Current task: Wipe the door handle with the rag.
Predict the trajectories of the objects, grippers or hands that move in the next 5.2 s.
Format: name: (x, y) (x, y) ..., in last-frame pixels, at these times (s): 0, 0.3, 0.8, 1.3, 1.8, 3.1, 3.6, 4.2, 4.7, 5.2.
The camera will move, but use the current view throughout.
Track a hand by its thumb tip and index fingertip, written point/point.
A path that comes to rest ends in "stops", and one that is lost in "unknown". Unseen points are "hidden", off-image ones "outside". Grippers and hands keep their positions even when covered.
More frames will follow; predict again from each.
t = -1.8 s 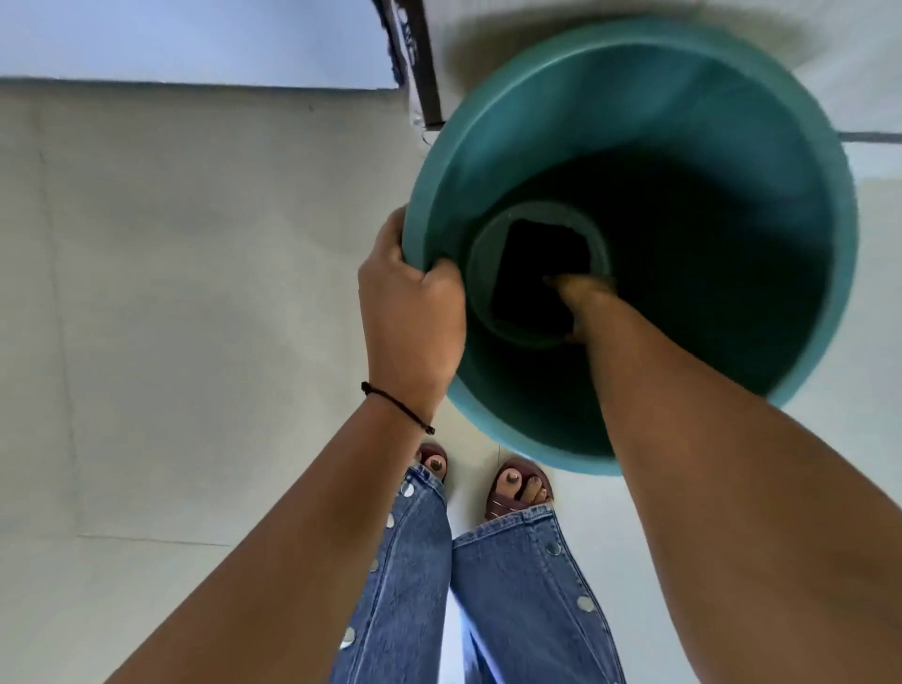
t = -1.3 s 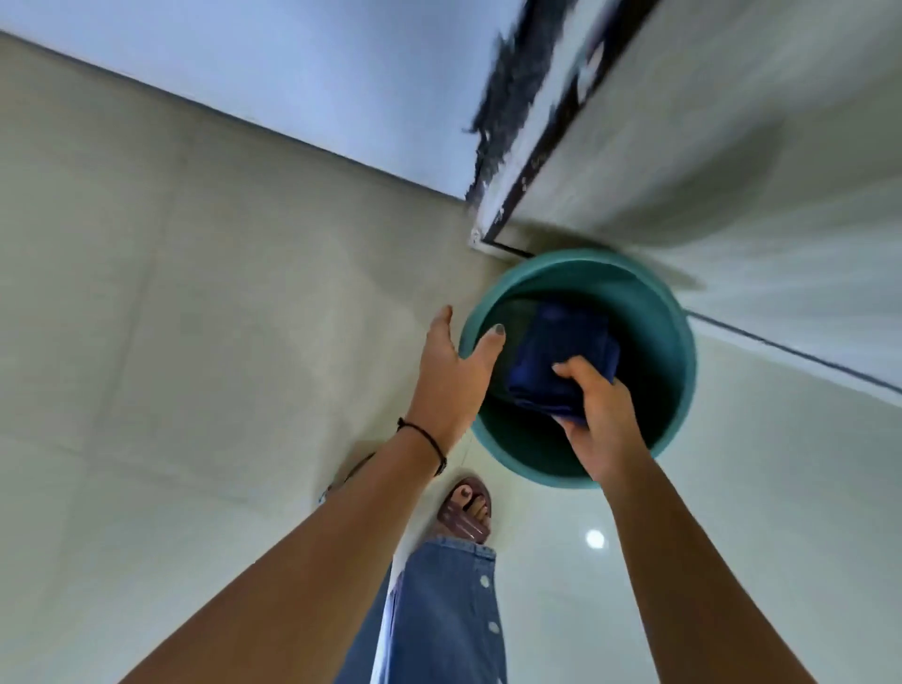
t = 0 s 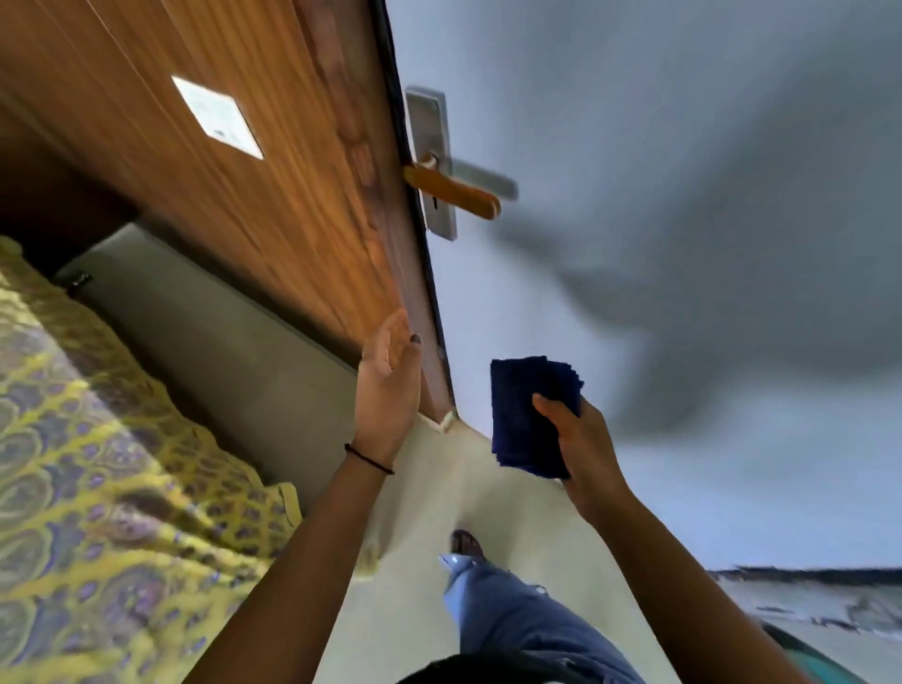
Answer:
dark blue rag: (533, 415) (506, 253) (445, 177) (428, 185) (440, 189) (467, 201) (491, 231) (470, 228) (422, 216) (415, 223)
left hand: (413, 333)/(400, 302) (350, 196)/(321, 151) (354, 123)/(313, 37) (356, 127)/(307, 42) (358, 132)/(311, 48) (358, 133)/(316, 51) (357, 133)/(318, 53) (360, 132)/(311, 51) stops
right hand: (535, 398)/(529, 386) (497, 240)/(505, 221) (419, 174)/(432, 143) (377, 171)/(414, 155) (412, 187)/(425, 151) (441, 195)/(459, 174) (480, 218)/(495, 186) (474, 213)/(491, 208) (418, 198)/(436, 198) (413, 197)/(428, 196)

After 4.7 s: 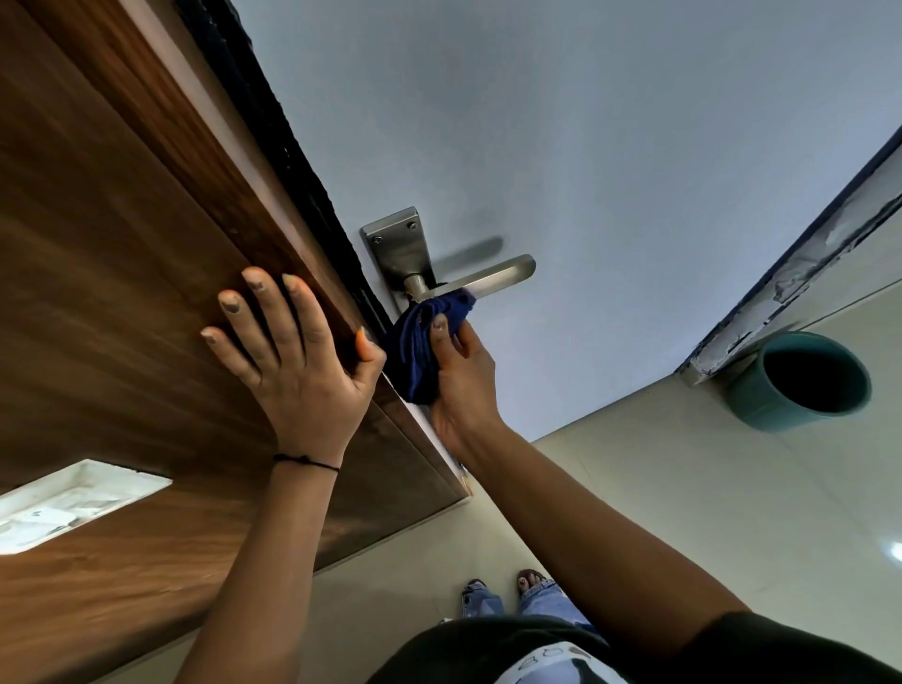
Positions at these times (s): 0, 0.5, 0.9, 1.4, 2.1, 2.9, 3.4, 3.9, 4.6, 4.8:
dark blue rag: (424, 341) (416, 354) (415, 350) (516, 349) (421, 327) (505, 258) (479, 272) (486, 298) (425, 341) (455, 358)
right hand: (439, 325)/(431, 313) (413, 332)/(422, 319) (416, 327)/(427, 321) (524, 321)/(550, 318) (403, 348)/(412, 303) (506, 280)/(487, 258) (482, 302)/(461, 259) (477, 310)/(523, 284) (422, 353)/(444, 315) (465, 368)/(483, 317)

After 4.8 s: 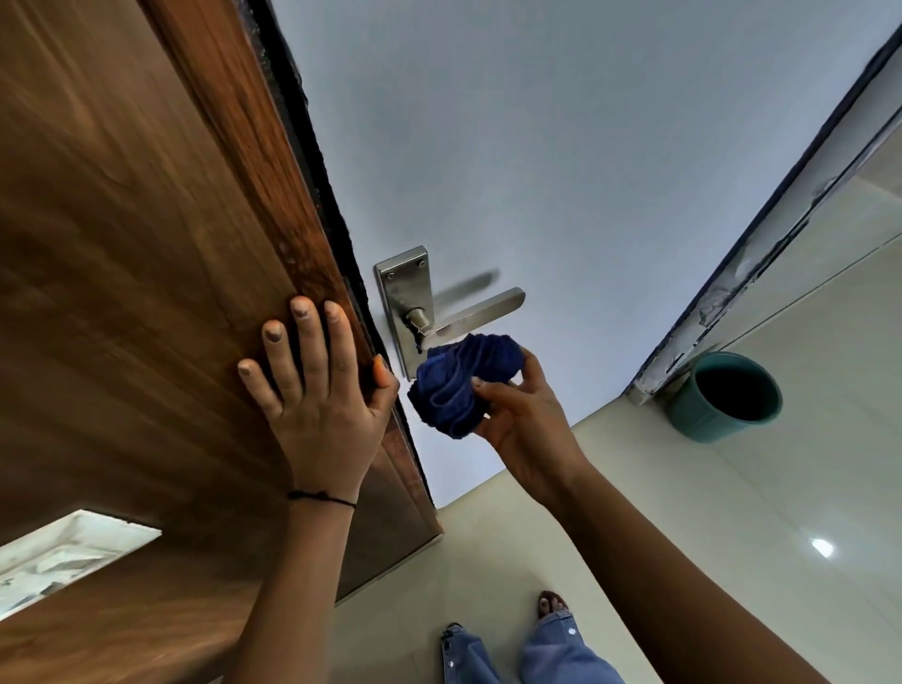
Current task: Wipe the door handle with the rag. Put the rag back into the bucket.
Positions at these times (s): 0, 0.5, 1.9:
dark blue rag: (459, 381) (793, 409) (764, 389)
left hand: (370, 350)/(325, 301) (753, 391)/(751, 375) (759, 396)/(752, 385)
right hand: (471, 389)/(482, 341) (833, 369)/(809, 369) (780, 394)/(771, 385)

